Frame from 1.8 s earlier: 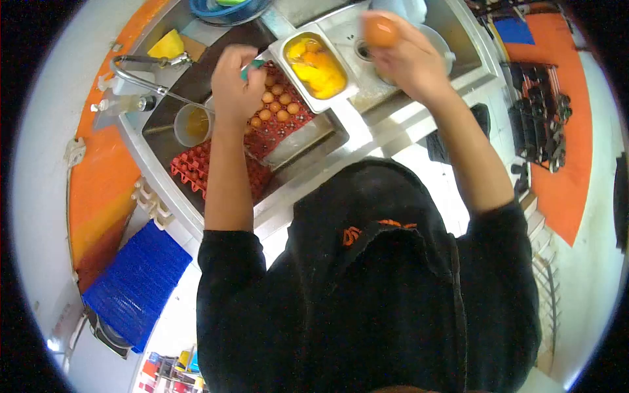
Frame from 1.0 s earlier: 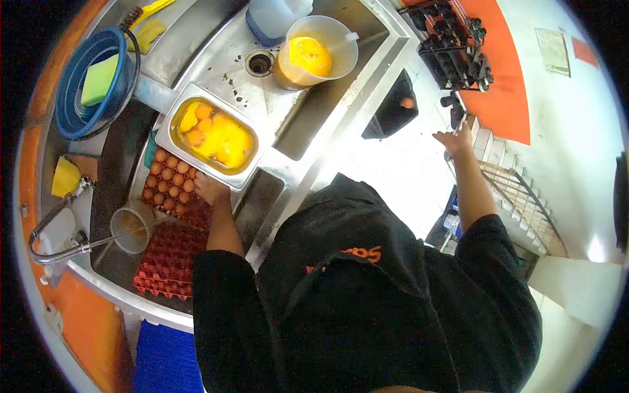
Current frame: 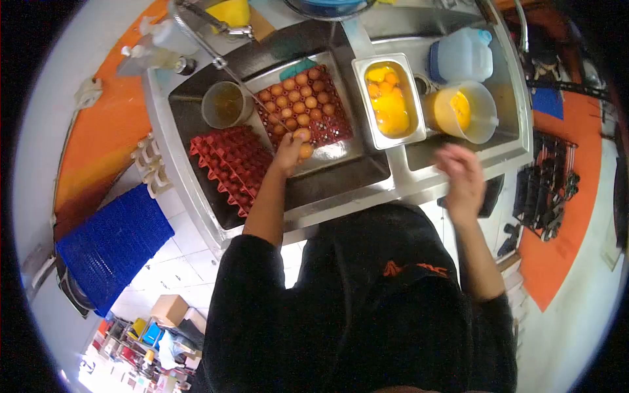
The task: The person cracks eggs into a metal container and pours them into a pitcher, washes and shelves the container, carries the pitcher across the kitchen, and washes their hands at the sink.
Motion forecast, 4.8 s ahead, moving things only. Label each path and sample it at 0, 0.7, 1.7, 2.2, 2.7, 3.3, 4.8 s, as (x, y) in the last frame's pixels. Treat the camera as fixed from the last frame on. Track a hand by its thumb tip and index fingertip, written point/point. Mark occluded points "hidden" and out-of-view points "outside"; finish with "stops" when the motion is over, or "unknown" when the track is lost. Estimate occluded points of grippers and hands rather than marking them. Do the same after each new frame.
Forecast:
brown egg: (302, 135) (262, 142) (387, 185) (411, 162) (433, 152) (462, 107) hidden
brown egg: (305, 150) (276, 160) hidden hidden (393, 167) (433, 123) (399, 194)
left hand: (303, 134)/(304, 135) (265, 144)/(258, 137) (287, 121)/(287, 124) (312, 150)/(306, 136) (414, 165)/(435, 119) (452, 117)/(480, 78) (404, 196)/(392, 165)
right hand: (452, 159)/(447, 149) (226, 92)/(238, 89) (385, 199)/(383, 175) (410, 171)/(414, 151) (437, 162)/(430, 132) (469, 127)/(464, 97) (394, 207)/(397, 181)

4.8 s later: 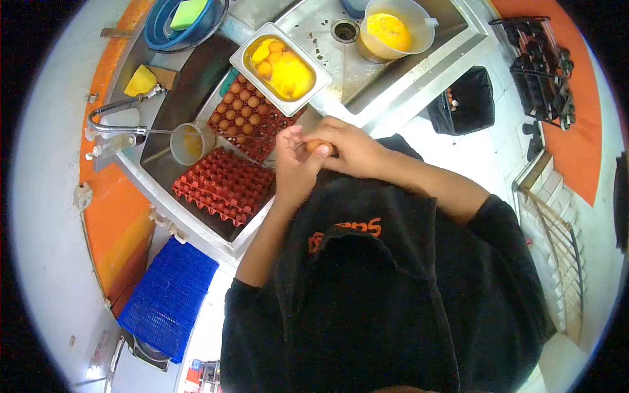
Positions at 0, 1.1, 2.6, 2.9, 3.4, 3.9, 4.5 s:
rectangular steel container: (280, 69) (280, 69) (280, 69) (280, 69) (278, 69) (401, 35) (409, 16)
brown egg: (318, 148) (269, 67) (449, 57) hidden hidden hidden hidden
left hand: (324, 147)/(302, 124) (272, 82)/(258, 44) (218, 103)/(205, 99) (215, 125)/(215, 121) (212, 118)/(219, 119) (248, 129)/(233, 121) (256, 126)/(236, 115)
right hand: (320, 162)/(304, 138) (277, 87)/(256, 56) (440, 64)/(434, 44) (483, 78)/(506, 72) (303, 71)/(296, 68) (439, 49)/(432, 37) (422, 21)/(423, 16)

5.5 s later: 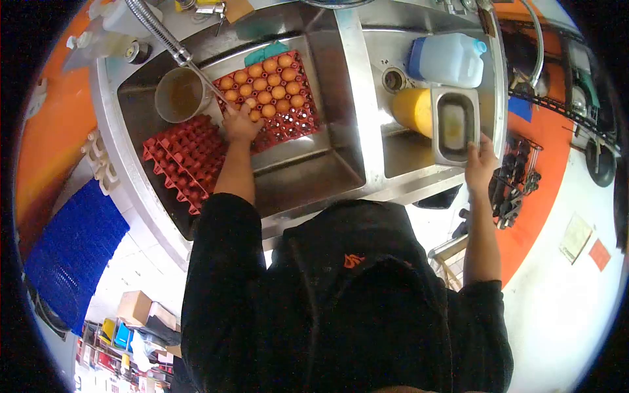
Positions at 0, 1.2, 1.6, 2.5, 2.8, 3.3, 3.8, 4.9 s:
rectangular steel container: (455, 126) (387, 118) stops
brown egg: hidden hidden (246, 116) (405, 199) (411, 178) (446, 189) (463, 154) (492, 211)
brown egg: hidden hidden hidden (345, 199) (352, 199) (394, 205) (449, 161) (427, 187)
left hand: (261, 122)/(247, 104) (260, 120)/(245, 106) (257, 119)/(243, 114) (341, 195)/(335, 199) (350, 201)/(343, 193) (401, 208)/(414, 192) (449, 173)/(472, 148) (424, 194)/(434, 166)
right hand: (471, 143)/(475, 131) (404, 139)/(404, 130) (454, 144)/(458, 132) (400, 210)/(398, 190) (407, 187)/(412, 174) (446, 200)/(443, 176) (455, 173)/(452, 135) (490, 219)/(494, 200)

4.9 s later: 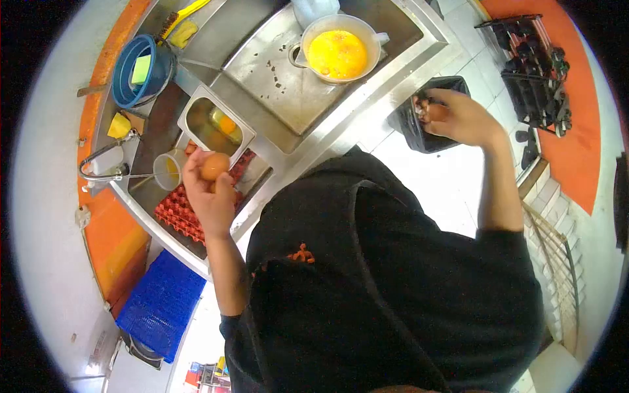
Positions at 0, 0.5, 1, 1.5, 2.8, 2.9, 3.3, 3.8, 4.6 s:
brown egg: (213, 166) (279, 162) (229, 153) (176, 144) (167, 146) (169, 144) (366, 87) hidden hidden
brown egg: hidden hidden hidden hidden hidden hidden (192, 188) (253, 185) (238, 156)
left hand: (220, 171)/(200, 150) (276, 175)/(247, 146) (227, 195)/(209, 184) (185, 157)/(163, 134) (175, 151)/(155, 140) (178, 149)/(156, 138) (216, 195)/(178, 158) (287, 246)/(238, 179) (235, 180)/(216, 164)
right hand: (437, 127)/(432, 96) (284, 176)/(265, 157) (275, 167)/(261, 158) (184, 158)/(169, 144) (177, 148)/(156, 143) (177, 153)/(155, 144) (369, 100)/(353, 85) (264, 197)/(238, 164) (249, 163)/(229, 145)

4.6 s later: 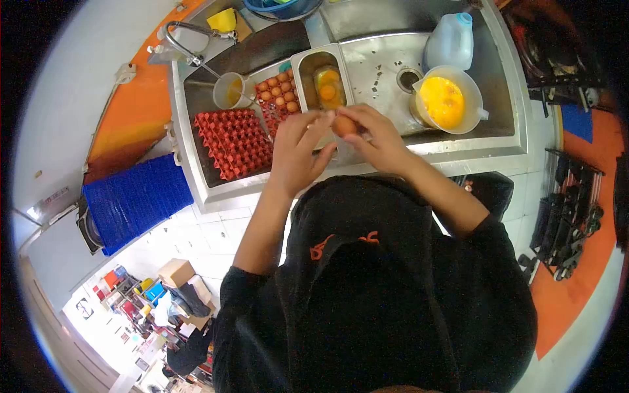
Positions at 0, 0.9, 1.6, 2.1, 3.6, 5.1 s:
rectangular steel container: (323, 83) (323, 83) (323, 83) (323, 83) (323, 83) (444, 96)
brown egg: (344, 125) (307, 73) (306, 74) (305, 74) hidden hidden
left hand: (330, 142)/(331, 117) (315, 84)/(306, 63) (315, 78)/(305, 62) (305, 80)/(302, 62) (304, 110)/(300, 98) (295, 102)/(301, 101)
right hand: (349, 137)/(343, 111) (312, 87)/(296, 68) (306, 80)/(294, 65) (310, 79)/(294, 58) (457, 240)/(471, 227) (451, 96)/(458, 103)

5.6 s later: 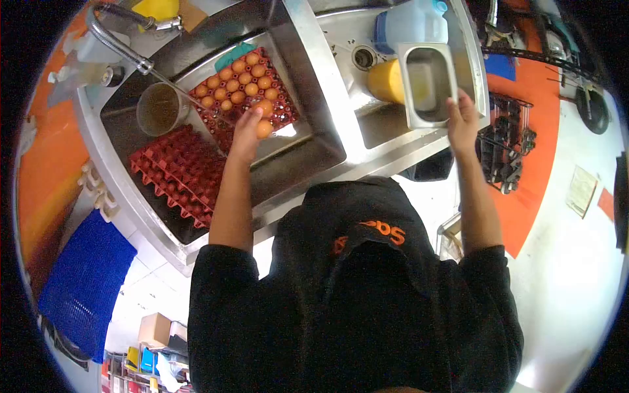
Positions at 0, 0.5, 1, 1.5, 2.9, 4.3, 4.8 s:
rectangular steel container: (429, 84) (349, 98) stops
brown egg: (262, 108) (274, 133) (338, 186) (385, 160) (376, 109) hidden hidden
brown egg: (262, 129) (272, 154) (314, 196) (308, 195) hidden (394, 159) (376, 151)
left hand: (260, 109)/(265, 108) (273, 134)/(277, 130) (338, 198)/(335, 169) (304, 175)/(308, 164) (365, 126)/(376, 99) (387, 188)/(388, 151) (342, 169)/(347, 153)
right hand: (448, 99)/(448, 88) (373, 110)/(369, 101) (355, 193)/(349, 165) (382, 168)/(387, 150) (377, 117)/(366, 85) (387, 172)/(395, 149) (376, 159)/(381, 140)

